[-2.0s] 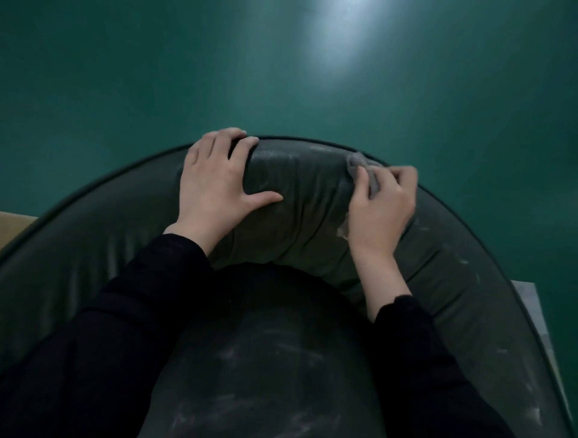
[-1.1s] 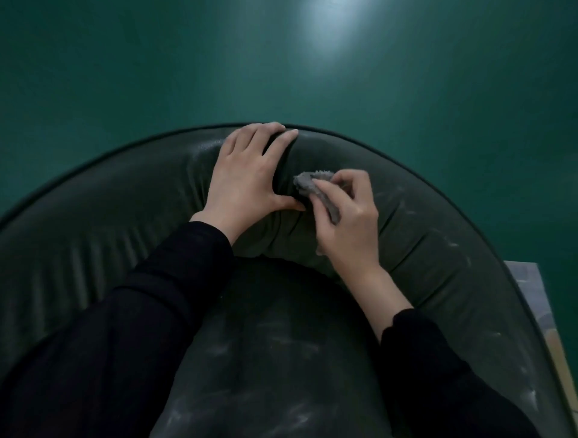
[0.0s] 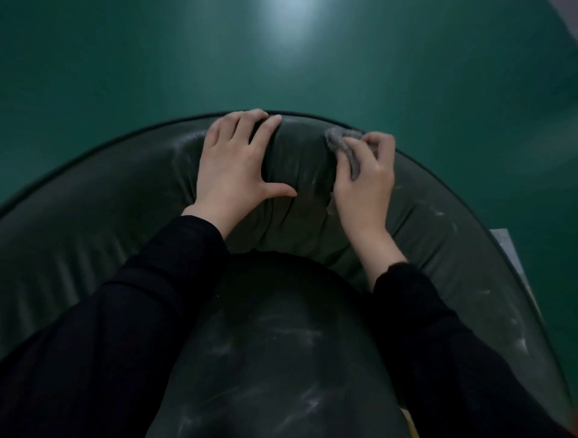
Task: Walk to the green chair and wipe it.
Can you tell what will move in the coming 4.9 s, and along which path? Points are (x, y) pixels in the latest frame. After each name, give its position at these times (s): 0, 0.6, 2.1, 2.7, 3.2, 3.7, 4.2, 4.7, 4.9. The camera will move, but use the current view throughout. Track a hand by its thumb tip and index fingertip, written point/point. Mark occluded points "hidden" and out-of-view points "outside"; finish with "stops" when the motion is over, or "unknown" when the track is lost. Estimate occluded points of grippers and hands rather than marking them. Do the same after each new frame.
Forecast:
small gray cleaning cloth: (345, 147) (350, 203) (392, 187) (422, 185) (421, 188) (411, 222) (427, 186) (418, 165) (466, 208)
left hand: (294, 190)/(271, 115) (333, 195)/(322, 125) (341, 196)/(322, 125) (384, 217)/(383, 150) (385, 217)/(378, 145) stops
right hand: (344, 154)/(346, 148) (350, 210)/(353, 198) (392, 194)/(393, 184) (424, 194)/(425, 186) (423, 196)/(426, 187) (411, 227)/(415, 216) (426, 192)/(427, 185) (421, 160)/(417, 158) (466, 201)/(460, 201)

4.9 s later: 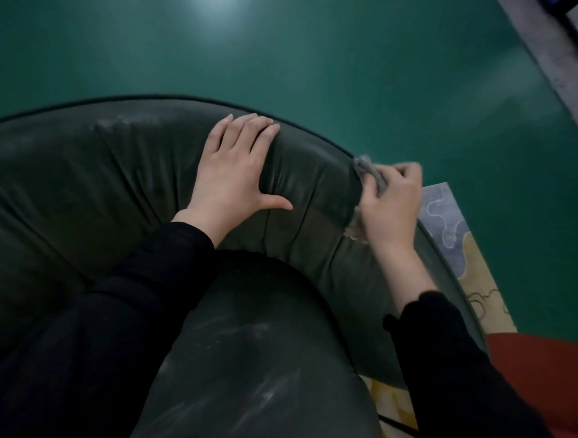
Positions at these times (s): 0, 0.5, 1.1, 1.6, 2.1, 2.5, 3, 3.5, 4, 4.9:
small gray cleaning cloth: (371, 177) (387, 209) (407, 238) (425, 277) (424, 269) (408, 272) (428, 302) (469, 329) (474, 344) (480, 371)
left hand: (290, 204)/(266, 125) (334, 222)/(323, 143) (340, 239)/(338, 164) (339, 239)/(337, 164) (372, 270)/(374, 196) (374, 272)/(373, 197) (394, 303)/(399, 224) (404, 318)/(407, 239) (400, 318)/(410, 243) (404, 345)/(430, 283)
right hand: (369, 170)/(367, 171) (386, 210)/(389, 204) (407, 242)/(414, 234) (424, 280)/(433, 271) (422, 273)/(428, 261) (412, 274)/(412, 264) (432, 308)/(434, 297) (471, 335)/(476, 324) (477, 349)/(483, 339) (483, 379)/(490, 368)

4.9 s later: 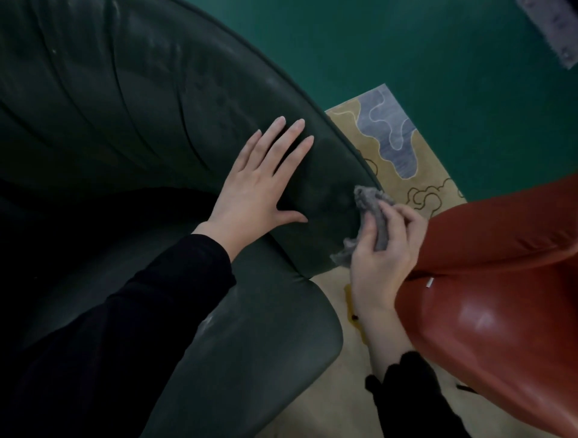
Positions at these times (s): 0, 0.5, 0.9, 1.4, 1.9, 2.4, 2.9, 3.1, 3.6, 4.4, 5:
small gray cleaning cloth: (371, 210) (310, 199) (211, 266) (112, 341) (67, 431) outside outside (13, 434) (20, 342) (60, 241) (82, 354)
left hand: (302, 216)/(303, 134) (254, 230)/(242, 166) (107, 295)/(73, 253) (37, 399)/outside outside outside outside outside outside (27, 395)/outside (30, 394)/outside
right hand: (374, 216)/(381, 204) (314, 205)/(316, 191) (214, 270)/(213, 257) (110, 345)/(106, 336) (79, 426)/(71, 422) outside outside (20, 426)/(18, 421) (23, 340)/(20, 334) (58, 237)/(57, 228) (92, 348)/(85, 345)

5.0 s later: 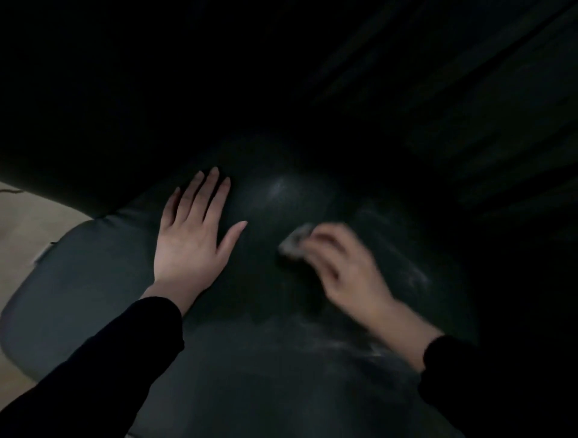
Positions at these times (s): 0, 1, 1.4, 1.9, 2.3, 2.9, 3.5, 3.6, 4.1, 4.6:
small gray cleaning cloth: (297, 242) (434, 218) (325, 304) (355, 284) (472, 271) (447, 332) (387, 361) (441, 397) (358, 372) (359, 350)
left hand: (239, 217)/(219, 177) (303, 234)/(294, 195) (301, 234)/(295, 192) (300, 233)/(294, 191) (300, 233)/(294, 191) (303, 236)/(297, 193) (287, 246)/(287, 204) (267, 259)/(266, 213) (246, 273)/(248, 229) (247, 275)/(248, 229)
right hand: (309, 249)/(306, 239) (442, 222)/(442, 215) (337, 310)/(333, 298) (365, 292)/(360, 283) (476, 280)/(478, 270) (449, 347)/(451, 332) (391, 381)/(395, 362) (444, 416)/(450, 400) (362, 390)/(367, 369) (359, 367)/(366, 345)

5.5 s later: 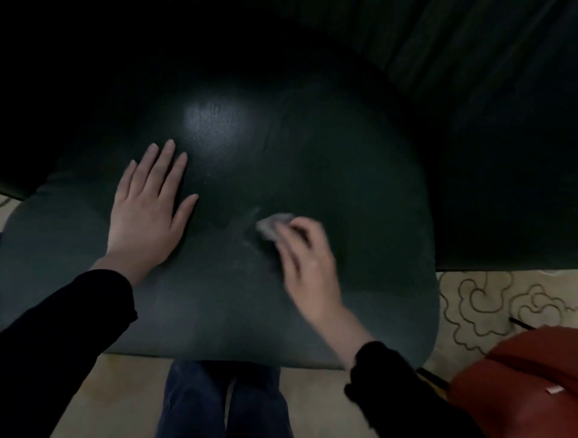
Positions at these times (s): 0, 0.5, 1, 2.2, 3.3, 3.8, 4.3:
small gray cleaning cloth: (275, 228) (369, 162) (231, 242) (216, 296) (277, 185) (282, 315) (377, 253)
left hand: (192, 190)/(176, 148) (193, 190)/(176, 150) (164, 230)/(141, 193) (131, 298)/(84, 282) (204, 299)/(165, 279) (210, 300)/(170, 284) (217, 309)/(178, 290)
right hand: (285, 239)/(281, 221) (368, 170)/(373, 158) (249, 249)/(235, 233) (241, 287)/(211, 295) (298, 188)/(284, 183) (299, 317)/(284, 311) (376, 265)/(377, 250)

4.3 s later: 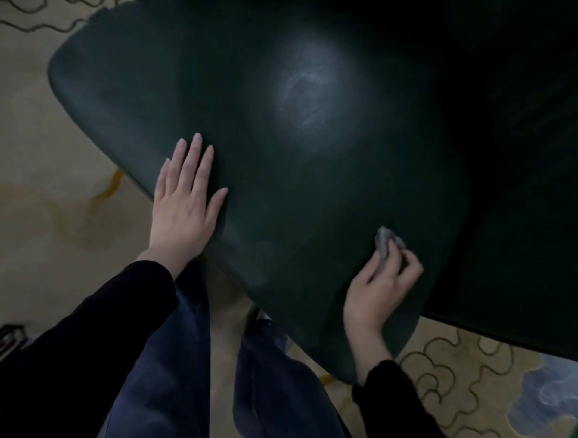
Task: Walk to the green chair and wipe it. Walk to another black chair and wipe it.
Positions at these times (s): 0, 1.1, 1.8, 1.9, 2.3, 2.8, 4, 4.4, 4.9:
small gray cleaning cloth: (386, 244) (226, 172) (177, 107) (137, 136) outside (106, 127) hidden hidden hidden
left hand: (221, 183)/(203, 144) (164, 158)/(144, 121) (133, 151)/(105, 116) (126, 154)/(100, 118) (109, 138)/(77, 106) (87, 146)/(53, 114) unknown
right hand: (378, 253)/(387, 242) (218, 183)/(226, 169) (185, 124)/(183, 109) (144, 150)/(141, 135) outside (121, 131)/(113, 123) unknown

